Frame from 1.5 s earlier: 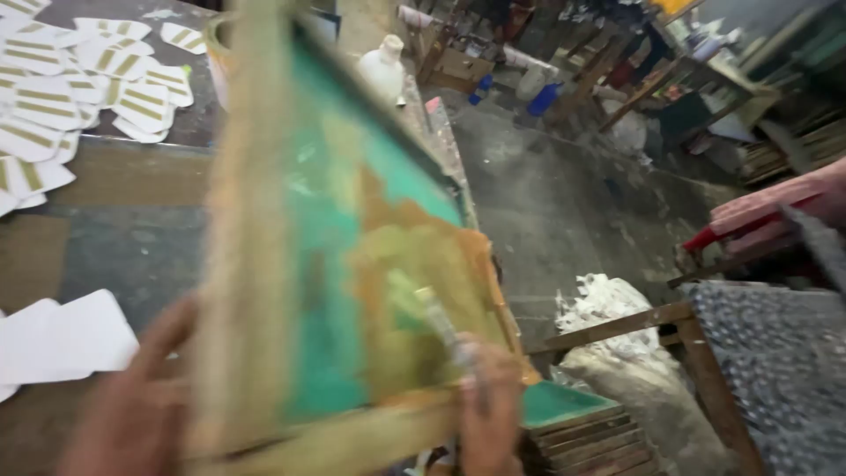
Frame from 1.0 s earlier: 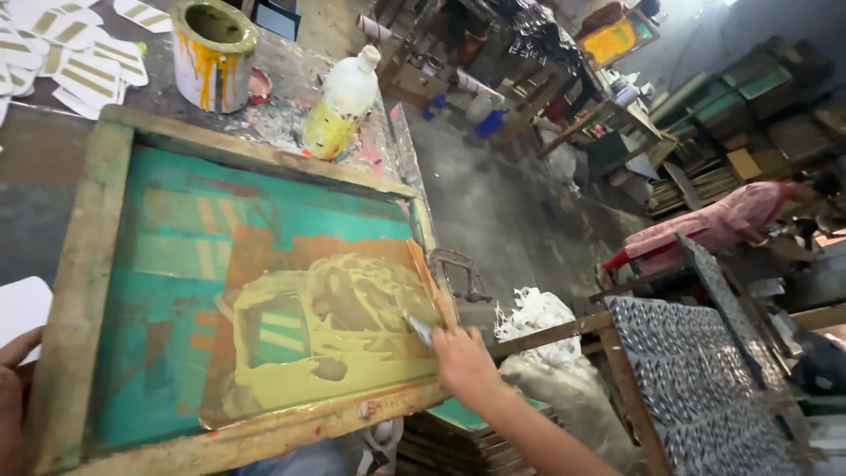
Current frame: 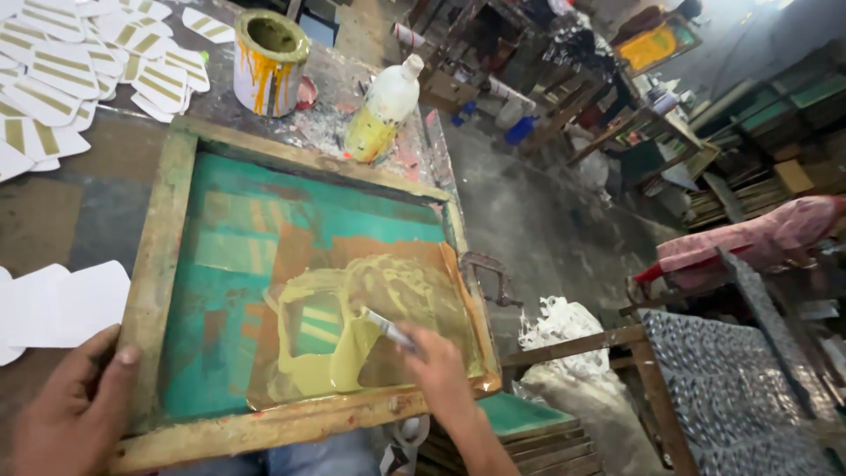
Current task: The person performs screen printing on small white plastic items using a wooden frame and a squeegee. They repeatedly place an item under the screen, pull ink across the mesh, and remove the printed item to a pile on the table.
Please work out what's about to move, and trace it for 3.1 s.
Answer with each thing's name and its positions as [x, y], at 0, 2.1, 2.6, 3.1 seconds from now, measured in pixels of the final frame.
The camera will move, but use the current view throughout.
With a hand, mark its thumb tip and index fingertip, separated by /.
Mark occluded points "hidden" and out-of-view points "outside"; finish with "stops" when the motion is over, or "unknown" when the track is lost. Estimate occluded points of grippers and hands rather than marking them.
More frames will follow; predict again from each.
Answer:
white plastic piece: [93, 301] [130, 252] [302, 285] [339, 305]
left hand: [130, 353]/[121, 329] [178, 206]/[160, 195] [352, 351]/[325, 293] [357, 376]/[335, 314]

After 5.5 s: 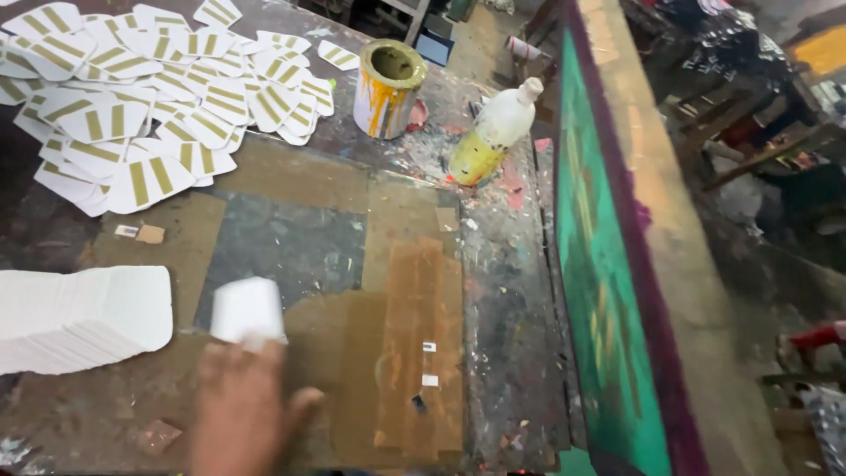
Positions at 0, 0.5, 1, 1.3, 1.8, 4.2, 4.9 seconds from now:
wooden printing screen with green mesh: hidden hidden [467, 290] [398, 325] [393, 322] [497, 278] [403, 326]
small metal squeegee: hidden hidden [557, 411] [432, 441] [381, 388] [585, 408] [397, 363]
white plastic piece: [247, 313] [399, 341] hidden hidden hidden hidden hidden
left hand: [318, 394]/[278, 336] [430, 417]/[418, 346] [327, 412]/[336, 332] [222, 343]/[224, 326] [231, 381]/[200, 336] [378, 405]/[369, 330] [250, 371]/[222, 326]

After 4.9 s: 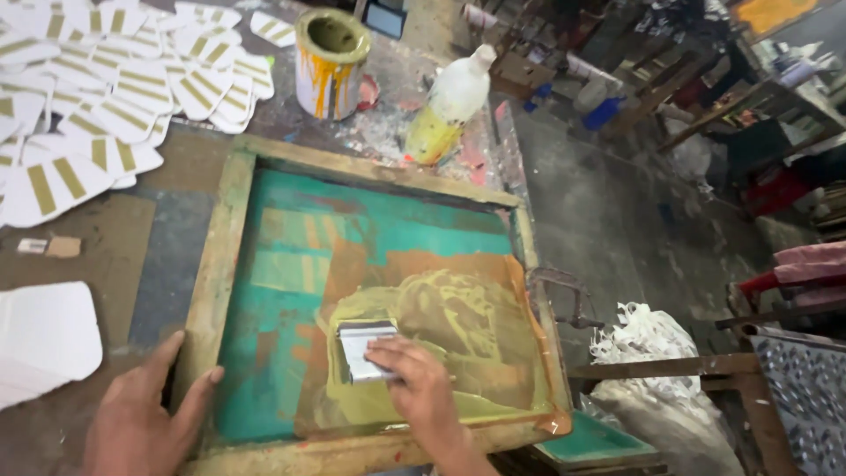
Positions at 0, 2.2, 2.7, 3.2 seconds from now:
wooden printing screen with green mesh: [373, 311] hidden hidden [440, 241]
small metal squeegee: [368, 350] hidden hidden [527, 355]
white plastic piece: hidden [246, 306] [369, 309] hidden
left hand: [213, 378]/[176, 334] [311, 389]/[272, 329] [401, 381]/[385, 318] [313, 370]/[303, 299]

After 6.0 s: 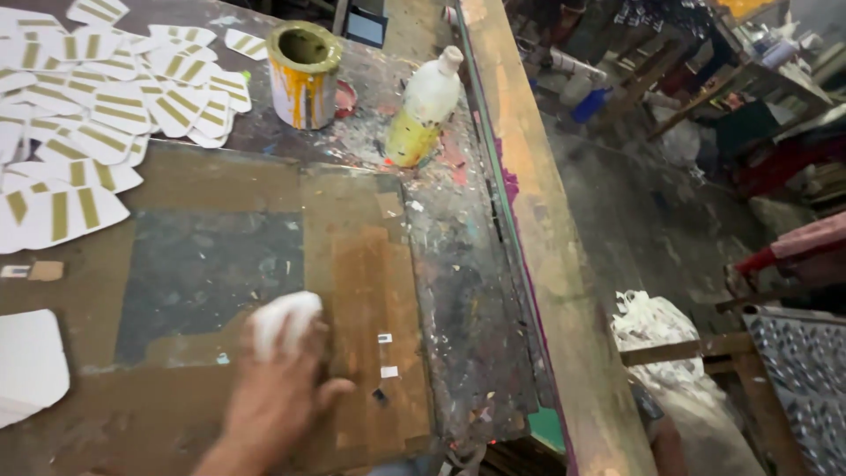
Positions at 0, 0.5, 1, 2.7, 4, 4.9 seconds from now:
wooden printing screen with green mesh: hidden hidden [429, 264] hidden [434, 260] [351, 312]
small metal squeegee: hidden hidden [531, 374] hidden [537, 373] [350, 413]
white plastic piece: [287, 324] [354, 331] [354, 357] [370, 378] hidden hidden
left hand: [343, 383]/[314, 320] [399, 410]/[374, 340] [293, 420]/[287, 338] [361, 329]/[362, 319] [309, 428]/[300, 348] [191, 403]/[153, 360]

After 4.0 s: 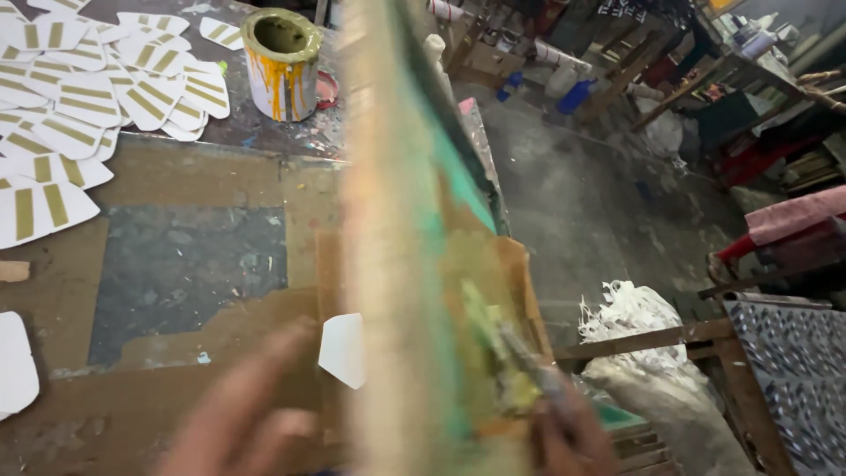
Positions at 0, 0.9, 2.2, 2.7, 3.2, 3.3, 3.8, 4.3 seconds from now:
wooden printing screen with green mesh: [423, 251] [339, 305] hidden hidden [486, 246] [407, 243] [339, 313] [334, 317]
small metal squeegee: [526, 364] [338, 407] hidden hidden [579, 377] [508, 352] [351, 409] [335, 430]
white plastic piece: hidden hidden outside [320, 330] [348, 342] hidden hidden hidden
left hand: [296, 424]/[285, 342] [173, 400]/[132, 356] [127, 375]/[29, 343] [370, 390]/[345, 325] [372, 435]/[353, 360] [286, 402]/[273, 319] [181, 386]/[133, 352] [168, 393]/[124, 359]
right hand: [520, 405]/[525, 371] [361, 436]/[341, 412] unknown

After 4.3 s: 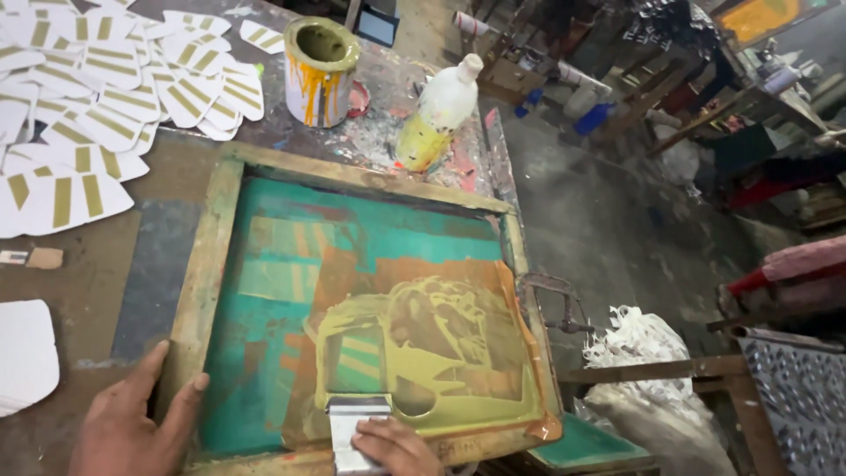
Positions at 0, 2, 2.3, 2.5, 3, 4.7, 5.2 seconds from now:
wooden printing screen with green mesh: [360, 317] hidden hidden [368, 290] [358, 308] hidden hidden
small metal squeegee: [358, 431] hidden hidden [423, 395] [352, 353] hidden hidden
white plastic piece: hidden hidden hidden hidden hidden [181, 327] [356, 331]
left hand: [198, 385]/[157, 347] [424, 431]/[397, 356] [319, 399]/[304, 323] [175, 366]/[175, 315] [194, 387]/[152, 346] [264, 392]/[216, 342] [389, 399]/[372, 332]

